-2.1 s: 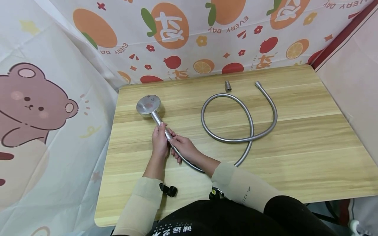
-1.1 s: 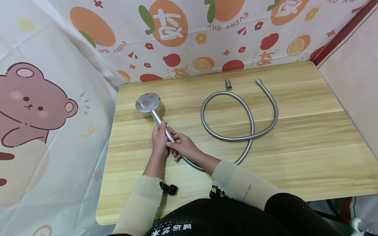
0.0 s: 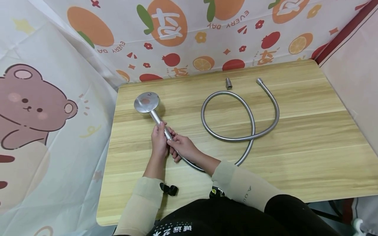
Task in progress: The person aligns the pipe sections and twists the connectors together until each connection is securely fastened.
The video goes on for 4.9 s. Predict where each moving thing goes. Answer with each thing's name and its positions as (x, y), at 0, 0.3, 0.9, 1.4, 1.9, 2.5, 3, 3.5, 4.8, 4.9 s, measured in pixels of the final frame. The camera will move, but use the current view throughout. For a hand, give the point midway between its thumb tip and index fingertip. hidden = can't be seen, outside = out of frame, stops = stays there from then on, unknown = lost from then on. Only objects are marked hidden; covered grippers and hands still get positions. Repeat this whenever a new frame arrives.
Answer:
left hand: (154, 123) (154, 123) (154, 122) (154, 122) (154, 122) (154, 123) (155, 122) (155, 121) (145, 115) (145, 114)
right hand: (158, 144) (157, 141) (158, 141) (159, 142) (159, 142) (158, 145) (159, 143) (172, 134) (245, 122) (243, 125)

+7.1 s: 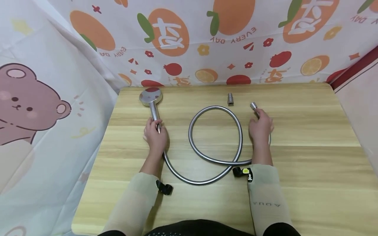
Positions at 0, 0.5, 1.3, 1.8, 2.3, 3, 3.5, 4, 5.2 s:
flexible metal shower hose: (240, 135) (241, 135) (240, 133) (241, 134) (239, 134) (228, 130) stops
small metal connector: (230, 99) (230, 99) (228, 97) (226, 98) (205, 107) (205, 108) (208, 107) stops
left hand: (152, 124) (202, 107) (225, 100) (221, 98) (192, 105) (198, 107) stops
right hand: (244, 114) (244, 114) (241, 113) (240, 113) (236, 113) (221, 107) (213, 111) (208, 111) (209, 114)

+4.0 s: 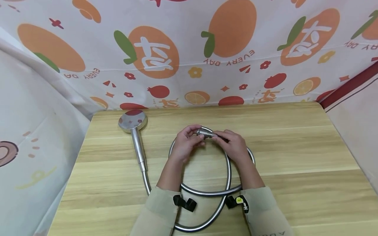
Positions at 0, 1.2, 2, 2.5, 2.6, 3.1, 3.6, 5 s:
left hand: (193, 132) (192, 132) (195, 136) (194, 137) (194, 136) (193, 135) (196, 139) (192, 133)

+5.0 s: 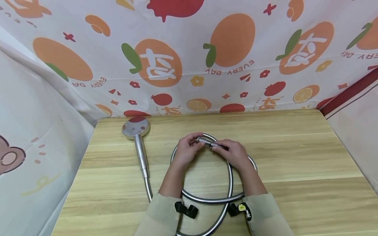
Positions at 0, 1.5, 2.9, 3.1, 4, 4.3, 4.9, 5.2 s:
left hand: (194, 139) (196, 139) (197, 142) (198, 142) (201, 144) (203, 148) stops

